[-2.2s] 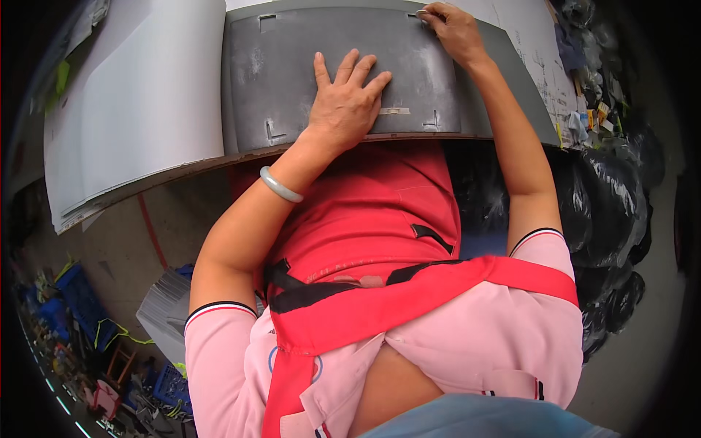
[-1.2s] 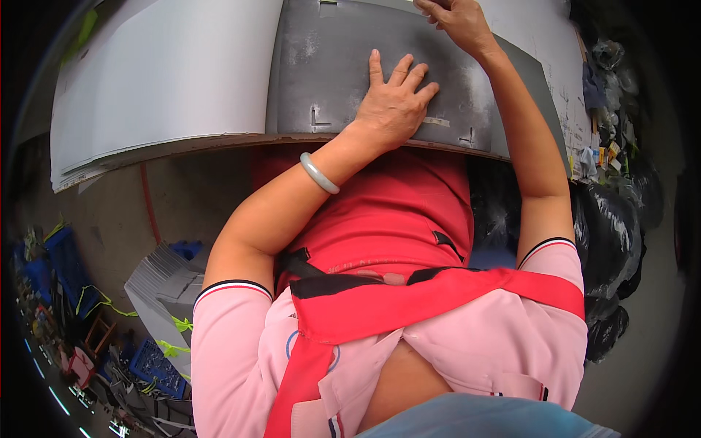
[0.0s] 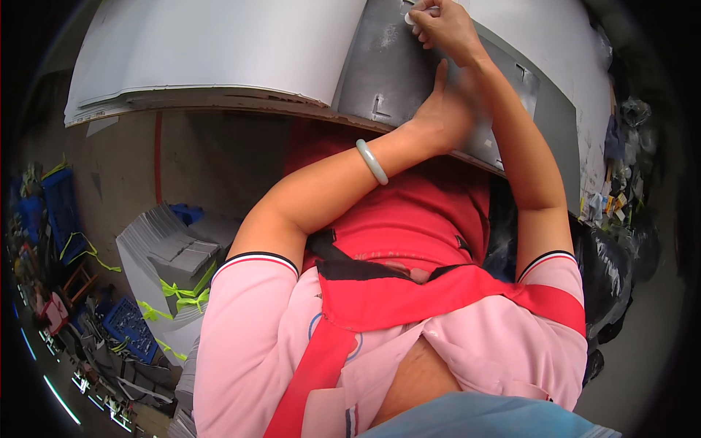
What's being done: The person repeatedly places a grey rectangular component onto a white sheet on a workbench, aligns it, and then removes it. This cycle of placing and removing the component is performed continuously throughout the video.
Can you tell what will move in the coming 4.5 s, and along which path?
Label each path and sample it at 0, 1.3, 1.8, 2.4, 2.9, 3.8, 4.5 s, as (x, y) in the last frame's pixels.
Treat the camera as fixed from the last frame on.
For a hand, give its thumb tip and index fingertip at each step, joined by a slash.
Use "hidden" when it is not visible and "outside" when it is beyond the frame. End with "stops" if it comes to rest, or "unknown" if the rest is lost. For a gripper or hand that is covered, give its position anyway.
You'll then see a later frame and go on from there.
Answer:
dark grey slotted template: (436, 74) (456, 82) (481, 89) (461, 82) (489, 114) (483, 94) (516, 65)
white marking chalk: (411, 18) (381, 97) (398, 81) (533, 98) (617, 151) hidden (589, 145)
grey sheet with white back: (556, 126) (556, 126) (556, 126) (556, 126) (459, 135) (359, 92) (211, 24)
left hand: (472, 117)/(479, 104) (478, 118)/(489, 93) (475, 109)/(485, 86) (480, 127)/(495, 120) (441, 135)/(446, 123) (519, 144)/(524, 137) (100, 53)/(91, 56)
right hand: (412, 13)/(415, 17) (395, 89)/(409, 67) (401, 89)/(406, 79) (533, 102)/(528, 97) (613, 159)/(615, 149) (589, 154)/(584, 138) (586, 151)/(580, 138)

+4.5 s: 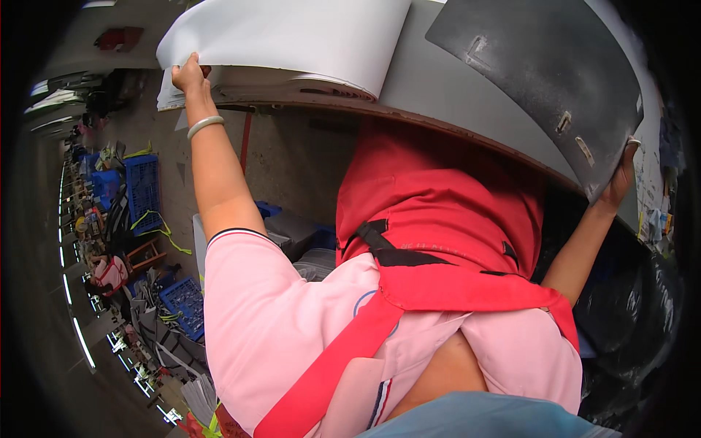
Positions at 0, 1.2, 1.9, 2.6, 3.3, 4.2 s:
dark grey slotted template: (553, 66) (492, 114) (491, 108) (490, 108) (499, 105) (516, 120)
white marking chalk: (634, 140) hidden hidden hidden hidden (547, 152)
grey sheet with white back: (290, 38) (304, 45) stops
left hand: (196, 51)/(188, 53) (436, 117)/(438, 98) (433, 115)/(434, 98) (432, 114)/(434, 98) (489, 114)/(489, 107) (514, 105)/(519, 92)
right hand: (632, 148)/(624, 133) (569, 97)/(572, 103) (567, 96)/(571, 102) (565, 95)/(572, 102) (569, 98)/(573, 103) (552, 153)/(553, 148)

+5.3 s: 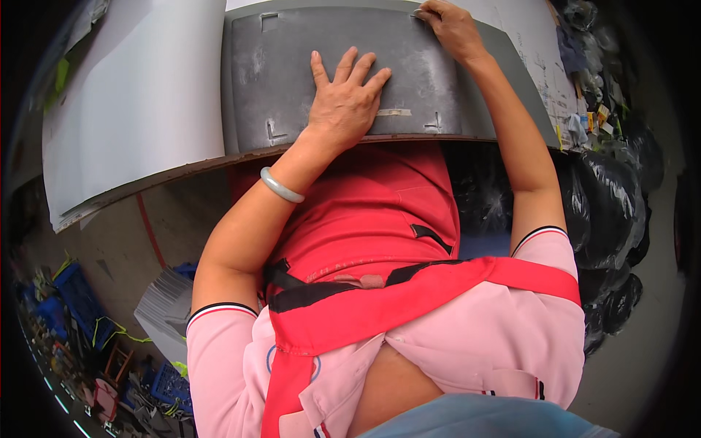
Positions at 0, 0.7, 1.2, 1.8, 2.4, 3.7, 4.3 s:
dark grey slotted template: (344, 74) (342, 73) (333, 68) (331, 68) (367, 57) (357, 66) (468, 65)
white marking chalk: (421, 12) (425, 5) (269, 13) (278, 17) (291, 121) (455, 36) (573, 58)
grey sheet with white back: (480, 99) (480, 99) (480, 99) (480, 99) (480, 99) (480, 99) (364, 104)
left hand: (373, 90)/(386, 70) (376, 90)/(387, 70) (382, 92)/(389, 70) (384, 90)/(388, 76) (393, 92)/(394, 62) (383, 83)/(385, 70) (359, 126)/(360, 110)
right hand: (421, 12)/(423, 12) (422, 4)/(423, 3) (266, 8)/(270, 6) (276, 9)/(282, 10) (306, 84)/(313, 69) (453, 41)/(449, 40) (569, 69)/(565, 55)

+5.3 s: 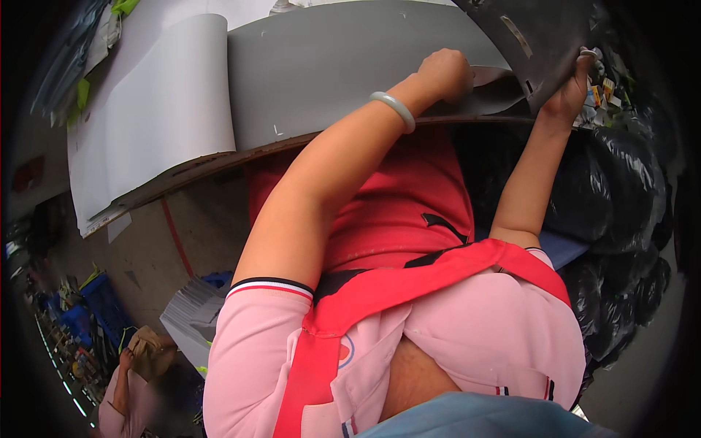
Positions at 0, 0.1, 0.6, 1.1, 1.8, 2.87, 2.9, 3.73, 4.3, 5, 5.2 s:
dark grey slotted template: (537, 33) (537, 31) (530, 31) (397, 33) (350, 84) (353, 98) (353, 98) (350, 80) (354, 77) (366, 91) (367, 91)
white marking chalk: (587, 53) (585, 54) (578, 59) (492, 30) hidden hidden hidden hidden (442, 59) (440, 97) (443, 101)
grey sheet with white back: (361, 66) (362, 65) (257, 50) (161, 113) (162, 120) stops
left hand: (472, 75)/(460, 76) (468, 69)/(459, 69) outside (107, 180)/(107, 186) (303, 125)/(295, 108) (302, 132)/(295, 123) (302, 132)/(296, 123) (326, 111)/(320, 105) (362, 74)/(351, 72) stops
right hand: (589, 60)/(573, 36) (583, 56)/(568, 35) (582, 68)/(566, 46) (491, 35)/(473, 30) (432, 30)/(439, 40) (433, 38)/(439, 44) (434, 38)/(440, 44) (430, 41)/(438, 42) (440, 63)/(440, 62) (436, 100)/(438, 98) (436, 101)/(438, 92)

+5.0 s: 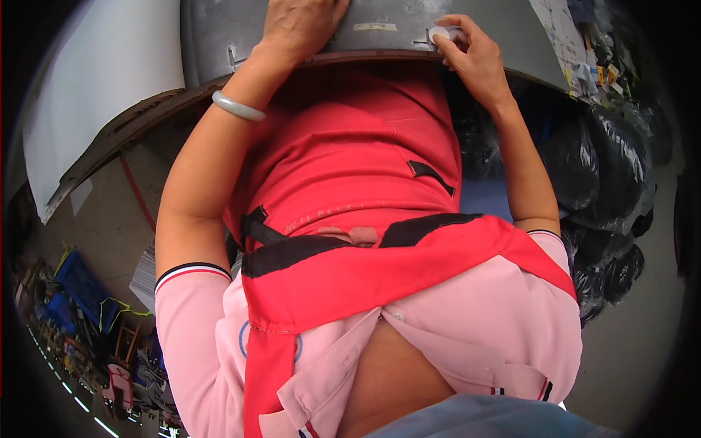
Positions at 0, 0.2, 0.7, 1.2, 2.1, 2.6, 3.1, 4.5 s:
dark grey slotted template: (350, 16) (351, 16) (320, 3) (318, 4) (311, 1) (311, 2) outside outside
white marking chalk: (439, 34) (441, 39) outside outside outside outside (261, 39) outside
left hand: outside outside (346, 5)/outside (348, 10)/outside (366, 9)/outside (367, 7)/outside outside outside
right hand: (434, 36)/(436, 34) (434, 37)/(437, 28) outside outside outside outside (262, 26)/(264, 11) outside

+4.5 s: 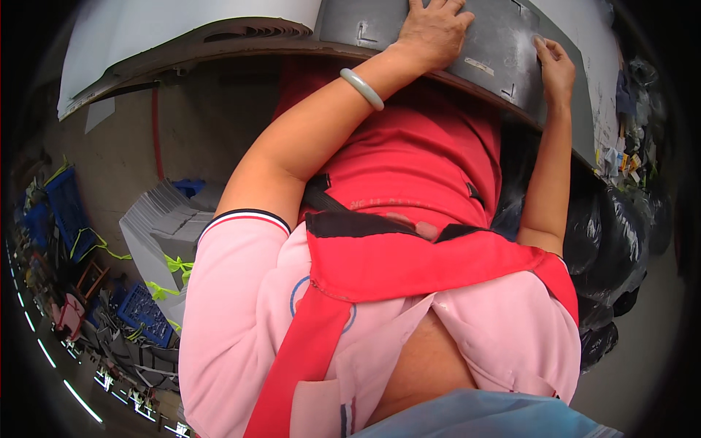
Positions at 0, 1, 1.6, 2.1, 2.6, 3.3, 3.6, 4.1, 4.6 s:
dark grey slotted template: (449, 27) (505, 54) (461, 0) (484, 16) (470, 19) (439, 41) stops
white marking chalk: (539, 39) (582, 61) (586, 69) (565, 89) (567, 69) hidden hidden hidden hidden
grey sheet with white back: (580, 99) (445, 45) (357, 26) outside (189, 6) outside stops
left hand: (463, 28)/(466, 13) (419, 53)/(424, 45) (522, 74)/(520, 72) unknown
right hand: (535, 38)/(535, 41) (584, 62)/(569, 41) (582, 71)/(574, 57) (568, 92)/(555, 73) (564, 70)/(552, 58) (529, 38)/(529, 46) (527, 39)/(526, 45) stops

